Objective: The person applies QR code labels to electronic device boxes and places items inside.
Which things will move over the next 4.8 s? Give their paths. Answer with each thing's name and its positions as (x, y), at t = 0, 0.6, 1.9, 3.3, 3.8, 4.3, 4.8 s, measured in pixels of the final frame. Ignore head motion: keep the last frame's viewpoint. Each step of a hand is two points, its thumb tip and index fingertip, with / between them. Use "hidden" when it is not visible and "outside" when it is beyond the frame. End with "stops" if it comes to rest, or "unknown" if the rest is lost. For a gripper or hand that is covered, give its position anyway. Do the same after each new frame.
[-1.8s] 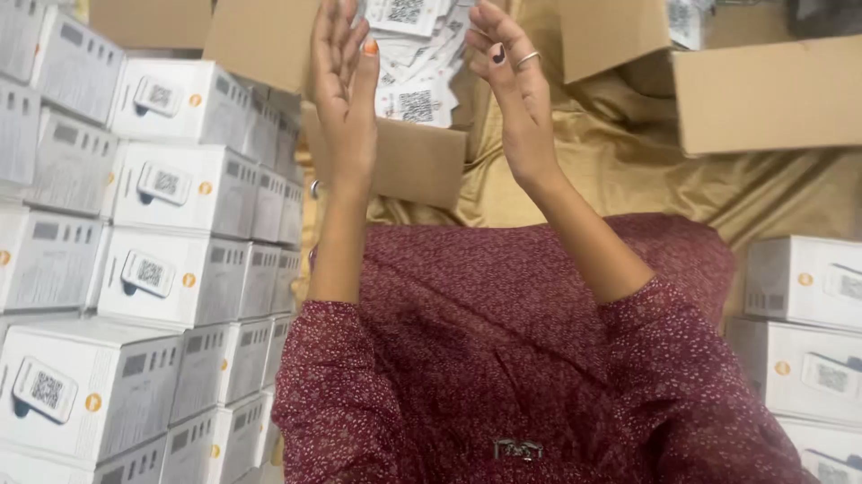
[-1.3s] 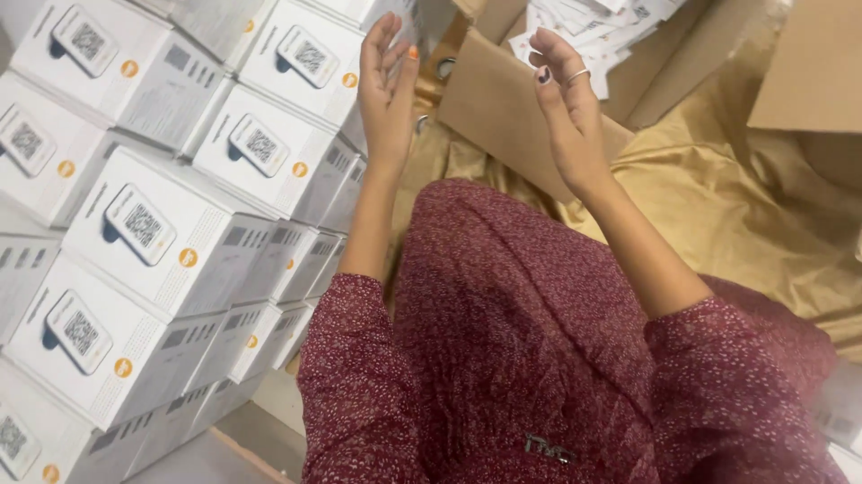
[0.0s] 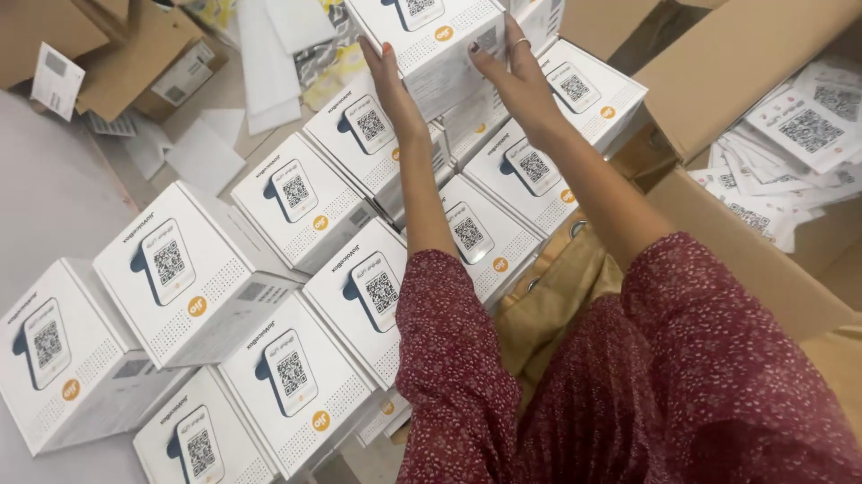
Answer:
white JioVoiceBox box: (434, 40) (679, 75) outside outside outside outside outside
white JioVoiceBox box: (364, 296) (389, 329) (592, 461) stops
left hand: (385, 48)/(360, 33) (590, 115)/(540, 21) outside outside outside outside/(859, 384) (744, 384)/(748, 384)
right hand: (475, 58)/(494, 17) (788, 76)/(799, 22) outside outside outside outside outside

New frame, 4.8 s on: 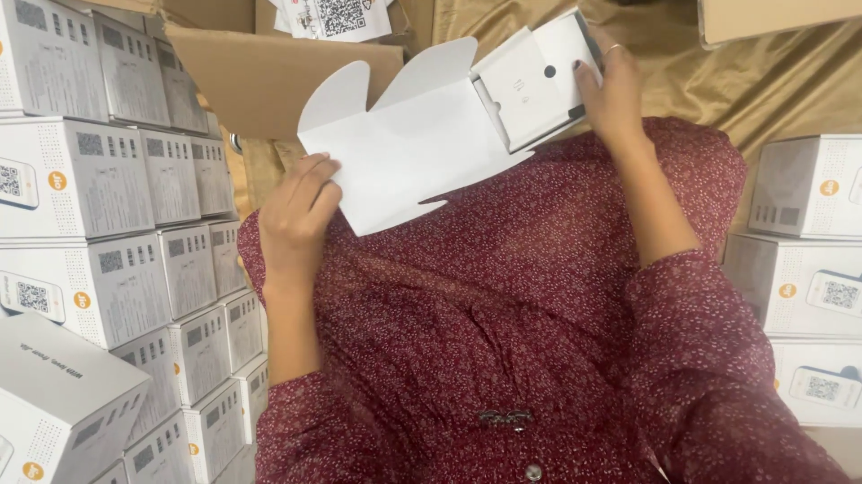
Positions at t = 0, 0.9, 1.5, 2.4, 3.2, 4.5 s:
white JioVoiceBox box: (532, 83) (542, 89) (529, 91) (525, 98) (521, 101) (528, 113)
left hand: (333, 189)/(329, 189) (483, 70)/(502, 29) (455, 85)/(454, 85) (478, 18)/(467, 25) (492, 83)/(455, 37) (483, 147)/(545, 75)
right hand: (577, 65)/(586, 34) (512, 139)/(550, 74) (515, 147)/(547, 76) (501, 143)/(538, 67) (487, 140)/(539, 34) (556, 113)/(549, 86)

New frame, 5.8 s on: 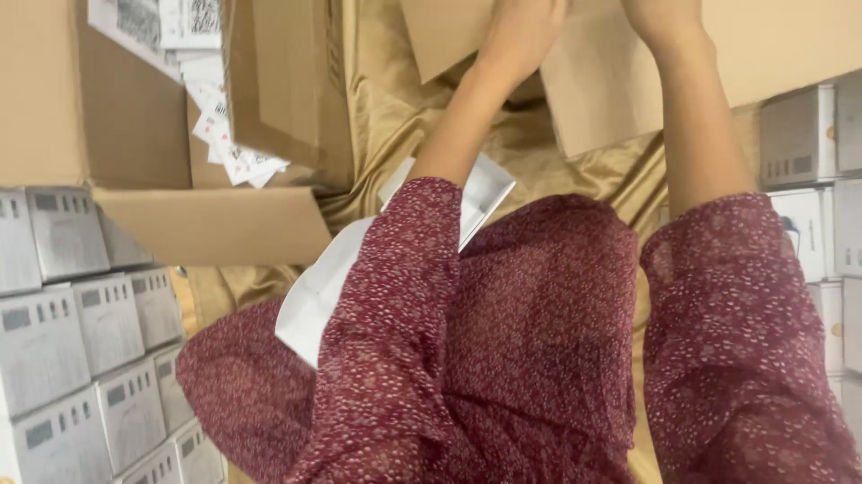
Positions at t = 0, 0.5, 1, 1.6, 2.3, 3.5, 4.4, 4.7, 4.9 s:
white JioVoiceBox box: (465, 195) (465, 195) (465, 195) (465, 195) (465, 195) (430, 245) (444, 232) (443, 222) (443, 220)
plastic-wrapped QR device: hidden (519, 10) (524, 7) outside (442, 220) (441, 228) (441, 220) (440, 213) (438, 207)

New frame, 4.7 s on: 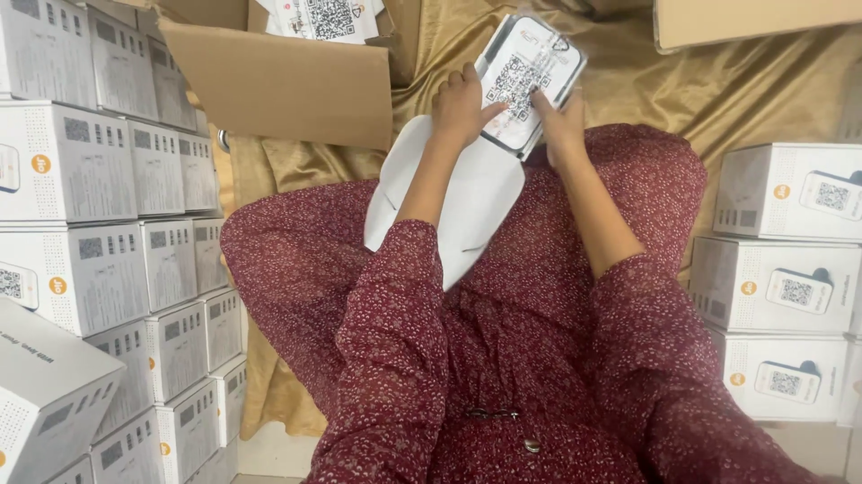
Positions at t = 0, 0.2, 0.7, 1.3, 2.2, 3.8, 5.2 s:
white JioVoiceBox box: (523, 97) (522, 97) (513, 112) (485, 109) (485, 109) (485, 109) (504, 105)
plastic-wrapped QR device: (523, 83) (521, 77) (517, 91) (482, 74) (494, 104) (494, 104) hidden
QR code label card: (331, 17) (331, 17) (331, 17) (331, 17) (314, 4) (519, 51) (508, 87)
left hand: (505, 109)/(467, 68) (491, 101)/(468, 76) (418, 210)/(447, 146) (332, 46)/(335, 30) outside (447, 76)/(416, 34) (505, 130)/(512, 17)
right hand: (537, 96)/(558, 76) (542, 83)/(566, 50) (543, 226)/(535, 163) (463, 91)/(446, 76) outside outside (523, 72)/(542, 24)

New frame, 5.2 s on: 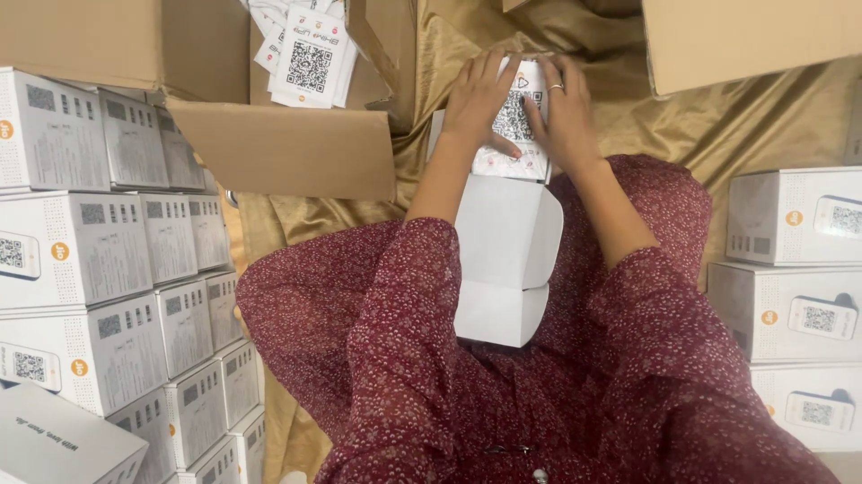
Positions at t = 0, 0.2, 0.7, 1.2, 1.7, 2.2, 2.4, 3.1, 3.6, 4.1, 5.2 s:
white JioVoiceBox box: (512, 134) (517, 137) (515, 139) (512, 143) (516, 149) (509, 159) (514, 162) (514, 149) (518, 131) (512, 122) (504, 98)
QR code label card: (515, 118) (518, 121) (516, 122) (513, 127) (517, 134) (514, 137) (514, 137) (514, 137) hidden hidden hidden
left hand: (512, 156)/(514, 53) (518, 160)/(512, 60) (522, 160)/(500, 66) (519, 161)/(493, 58) (511, 140)/(494, 67) (442, 278)/(457, 199) (460, 292)/(467, 196) (471, 179)/(461, 135) (487, 128)/(462, 95) (476, 119)/(464, 100) (477, 85)/(460, 73)
right hand: (528, 102)/(543, 58) (527, 101)/(541, 60) (526, 96)/(537, 64) (526, 95)/(535, 69) (550, 102)/(551, 76) (555, 279)/(549, 220) (541, 292)/(541, 212) (589, 141)/(574, 109) (588, 118)/(571, 96) (539, 109)/(533, 106) (519, 89)/(535, 83)

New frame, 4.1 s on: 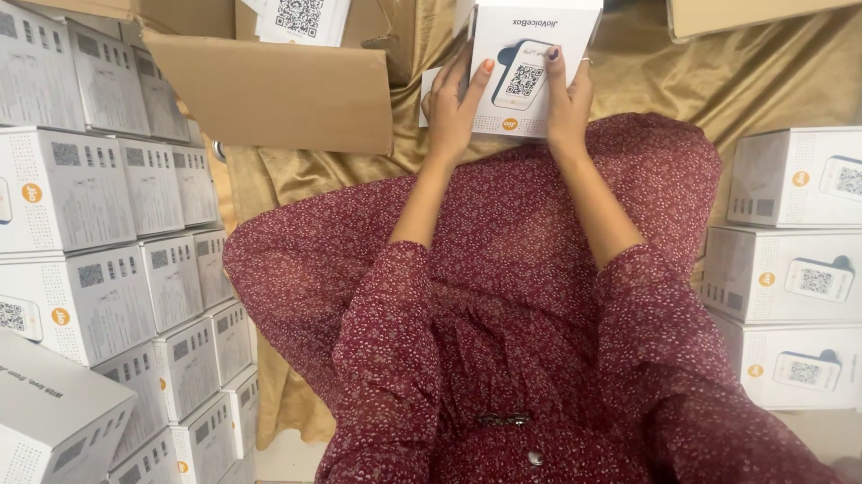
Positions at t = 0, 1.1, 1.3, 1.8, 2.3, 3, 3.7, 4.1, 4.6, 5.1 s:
white JioVoiceBox box: (525, 70) (518, 43) (516, 50) (511, 50) (512, 44) (512, 51) (508, 51) (510, 56) (527, 66) (520, 74)
left hand: (486, 66)/(473, 46) (490, 25)/(471, 13) (496, 39)/(465, 20) (481, 29)/(471, 15) (490, 30)/(455, 11) (478, 20)/(475, 28) (478, 19)/(477, 32) (476, 19)/(480, 28) (418, 77)/(411, 59) (444, 65)/(441, 40)
right hand: (556, 55)/(549, 54) (535, 32)/(553, 26) (537, 38)/(558, 26) (545, 31)/(560, 23) (545, 30)/(564, 13) (548, 31)/(563, 12) (539, 23)/(559, 9) (546, 22)/(556, 12) (615, 102)/(605, 52) (662, 102)/(653, 65)

